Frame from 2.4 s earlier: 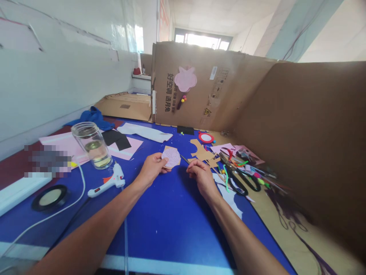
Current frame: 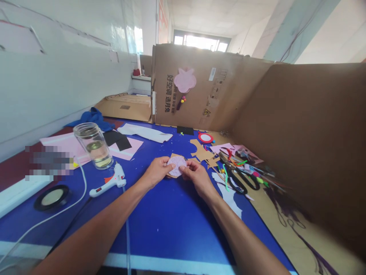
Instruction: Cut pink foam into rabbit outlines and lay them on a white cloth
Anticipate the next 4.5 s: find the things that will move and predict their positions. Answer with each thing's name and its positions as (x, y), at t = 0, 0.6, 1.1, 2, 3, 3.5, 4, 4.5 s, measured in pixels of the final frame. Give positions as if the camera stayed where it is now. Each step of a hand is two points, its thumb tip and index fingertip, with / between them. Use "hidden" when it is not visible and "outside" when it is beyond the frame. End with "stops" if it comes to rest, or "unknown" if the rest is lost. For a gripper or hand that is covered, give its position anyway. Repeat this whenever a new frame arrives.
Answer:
pink cutout on brown cardboard backing: (176, 166) (176, 168) (177, 172) (177, 178) (176, 179) (174, 174) (181, 176) (177, 173)

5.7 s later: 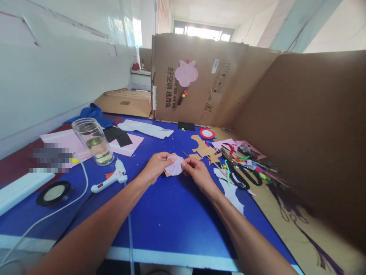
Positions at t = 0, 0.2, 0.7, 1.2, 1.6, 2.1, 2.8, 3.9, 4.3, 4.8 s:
pink cutout on brown cardboard backing: (174, 165) (179, 169) (176, 169) (177, 174) (176, 173) (176, 171) (179, 167) (178, 162) (179, 161) (181, 161)
left hand: (177, 160)/(172, 162) (181, 167)/(175, 167) (179, 162)/(174, 165) (181, 165)/(176, 168) (180, 164)/(176, 166) (179, 162)/(174, 165) (181, 164)/(175, 166) (181, 163)/(178, 161) (179, 161)/(178, 160) (181, 163)/(180, 164)
right hand: (181, 163)/(184, 168) (184, 161)/(186, 164) (181, 163)/(185, 168) (180, 163)/(184, 168) (180, 163)/(184, 169) (180, 163)/(184, 169) (181, 162)/(184, 165) (182, 162)/(185, 162) (180, 165)/(182, 161) (185, 159)/(185, 160)

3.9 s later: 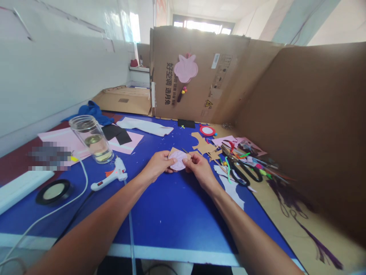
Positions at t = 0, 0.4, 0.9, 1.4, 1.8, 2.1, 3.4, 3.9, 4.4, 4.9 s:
left hand: (181, 160)/(178, 158) (179, 158)/(178, 157) (181, 160)/(180, 162) (178, 156)/(174, 159) (176, 155)/(173, 158) (176, 155)/(175, 158) (152, 150)/(148, 146) (169, 161)/(174, 151) (181, 164)/(180, 159) (179, 163)/(180, 158)

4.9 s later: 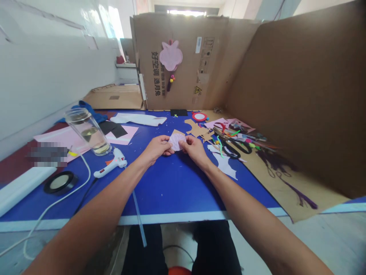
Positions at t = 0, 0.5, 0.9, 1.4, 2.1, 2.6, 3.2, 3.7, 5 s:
pink cutout on brown cardboard backing: (177, 141) (176, 142) (176, 142) (175, 143) (174, 143) (174, 143) (174, 144) (174, 144) (174, 150)

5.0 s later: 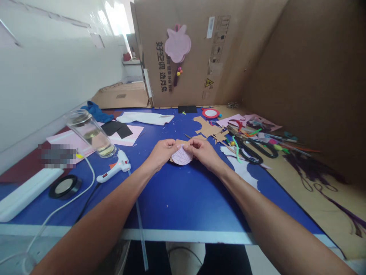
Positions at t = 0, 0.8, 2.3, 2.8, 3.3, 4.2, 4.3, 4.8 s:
pink cutout on brown cardboard backing: (181, 154) (180, 154) (184, 144) (183, 144) (185, 145) (181, 152) (183, 154) (182, 151)
right hand: (182, 146)/(188, 150) (183, 147)/(187, 150) (189, 139)/(192, 143) (187, 140)/(188, 141) (187, 142)/(191, 144) (182, 149)/(186, 151) stops

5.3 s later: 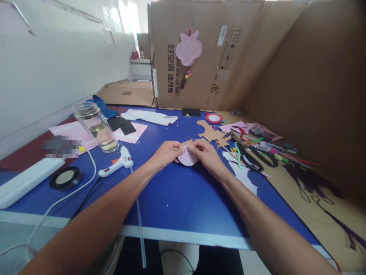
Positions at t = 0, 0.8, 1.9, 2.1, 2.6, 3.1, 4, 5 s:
left hand: (188, 150)/(183, 154) (189, 150)/(183, 154) (186, 147)/(182, 150) (184, 143)/(182, 146) (186, 146)/(181, 148) (187, 150)/(184, 151) stops
right hand: (187, 147)/(189, 150) (185, 149)/(190, 153) (191, 144)/(197, 150) (189, 145)/(196, 151) (189, 144)/(194, 151) (189, 145)/(191, 149) (188, 146)/(190, 150) (190, 145)/(191, 147)

